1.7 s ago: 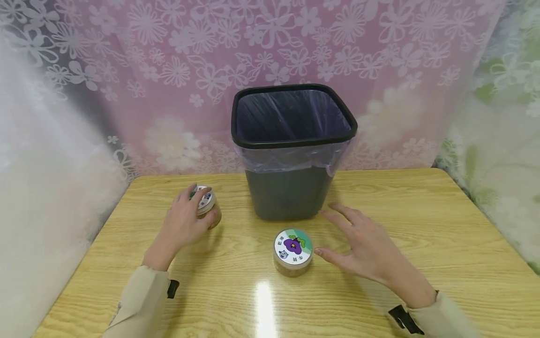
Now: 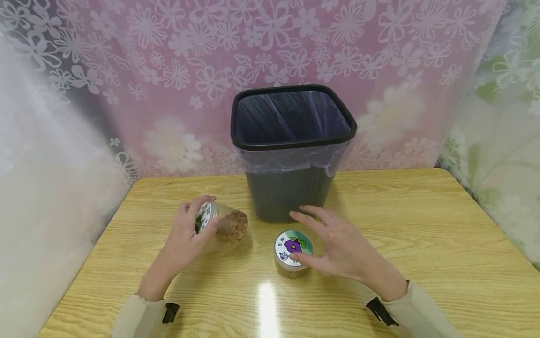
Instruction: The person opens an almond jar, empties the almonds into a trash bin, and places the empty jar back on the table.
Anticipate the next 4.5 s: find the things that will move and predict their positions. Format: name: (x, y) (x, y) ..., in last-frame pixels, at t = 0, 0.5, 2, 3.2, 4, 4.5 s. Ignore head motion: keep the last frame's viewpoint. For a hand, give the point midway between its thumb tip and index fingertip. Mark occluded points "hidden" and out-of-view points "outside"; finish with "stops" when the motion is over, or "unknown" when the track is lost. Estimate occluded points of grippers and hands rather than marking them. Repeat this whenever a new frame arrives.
clear plastic almond jar: (225, 223) (238, 226) (246, 231) (252, 230) (258, 231) (265, 231)
jar lid with green and white label: (205, 218) (216, 220) (226, 225) (228, 225) (233, 229) (242, 231)
left hand: (224, 207) (231, 210) (241, 215) (237, 218) (241, 233) (253, 239)
right hand: (295, 234) (271, 238) (253, 233) (258, 234) (265, 232) (275, 231)

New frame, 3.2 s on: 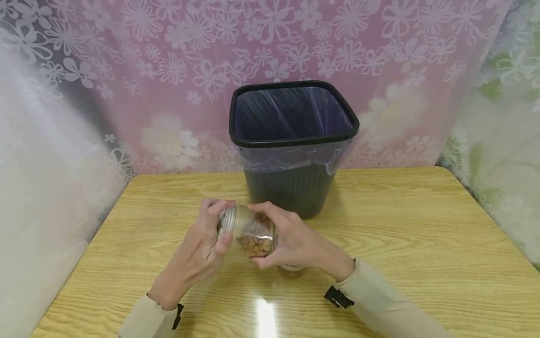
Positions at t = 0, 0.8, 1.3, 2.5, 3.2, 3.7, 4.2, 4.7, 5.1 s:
clear plastic almond jar: (251, 230) (257, 231) (264, 232) (271, 230) stops
jar lid with green and white label: (226, 225) (232, 229) (241, 232) (248, 229) (247, 230) stops
left hand: (236, 218) (240, 233) (252, 239) (256, 239) (256, 238) (257, 232) (251, 236) (251, 236) (251, 232)
right hand: (257, 234) (264, 232) (274, 231) stops

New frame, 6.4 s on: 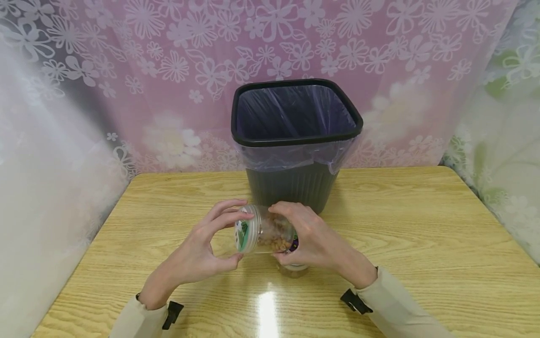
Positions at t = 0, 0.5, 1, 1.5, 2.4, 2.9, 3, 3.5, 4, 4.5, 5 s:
jar lid with green and white label: (245, 229) (244, 230) (242, 230) (241, 229) (239, 230) (238, 230) (238, 230) (237, 229) (237, 226) (236, 224) (231, 225)
left hand: (253, 235) (252, 232) (251, 229) (252, 230) (249, 229) (249, 227) (249, 226) (248, 224) (246, 222) (244, 218) (240, 221)

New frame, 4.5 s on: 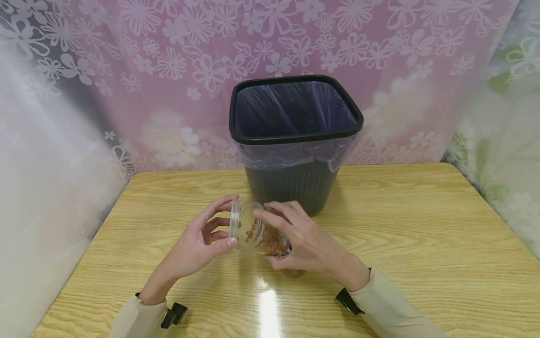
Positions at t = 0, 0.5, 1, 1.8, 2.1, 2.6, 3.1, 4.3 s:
clear plastic almond jar: (262, 231) (262, 230) (267, 227) (275, 226) (283, 224) (307, 217) (323, 214) (382, 193)
jar lid with green and white label: (235, 223) (230, 225) (221, 224) (209, 218) (206, 217) (203, 215) (201, 215) (200, 222)
left hand: (243, 218) (239, 220) (229, 221) (221, 214) (219, 212) (216, 207) (214, 207) (210, 217)
right hand: (268, 235) (270, 234) (275, 232) (282, 230) (291, 230) (316, 222) (335, 218) (395, 195)

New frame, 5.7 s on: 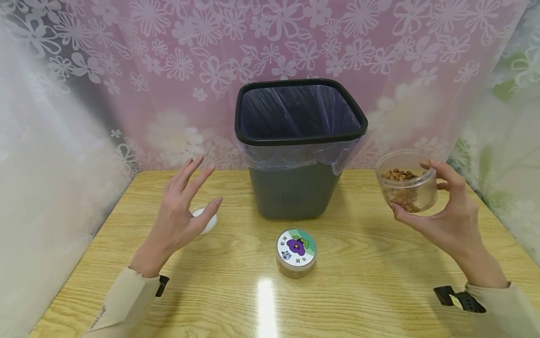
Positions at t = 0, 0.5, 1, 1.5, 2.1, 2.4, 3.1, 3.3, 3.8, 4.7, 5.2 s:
clear plastic almond jar: (407, 182) (409, 173) (413, 155) (417, 141) (414, 119) (406, 112) (385, 92) (376, 87) (369, 83) (363, 84) (359, 85)
left hand: (222, 183) (233, 172) (259, 164) (271, 154) (286, 150) (290, 153) stops
right hand: (421, 188) (421, 180) (428, 163) (430, 148) (425, 122) (417, 114) (392, 103) (383, 101) (373, 98) (361, 100) (358, 98)

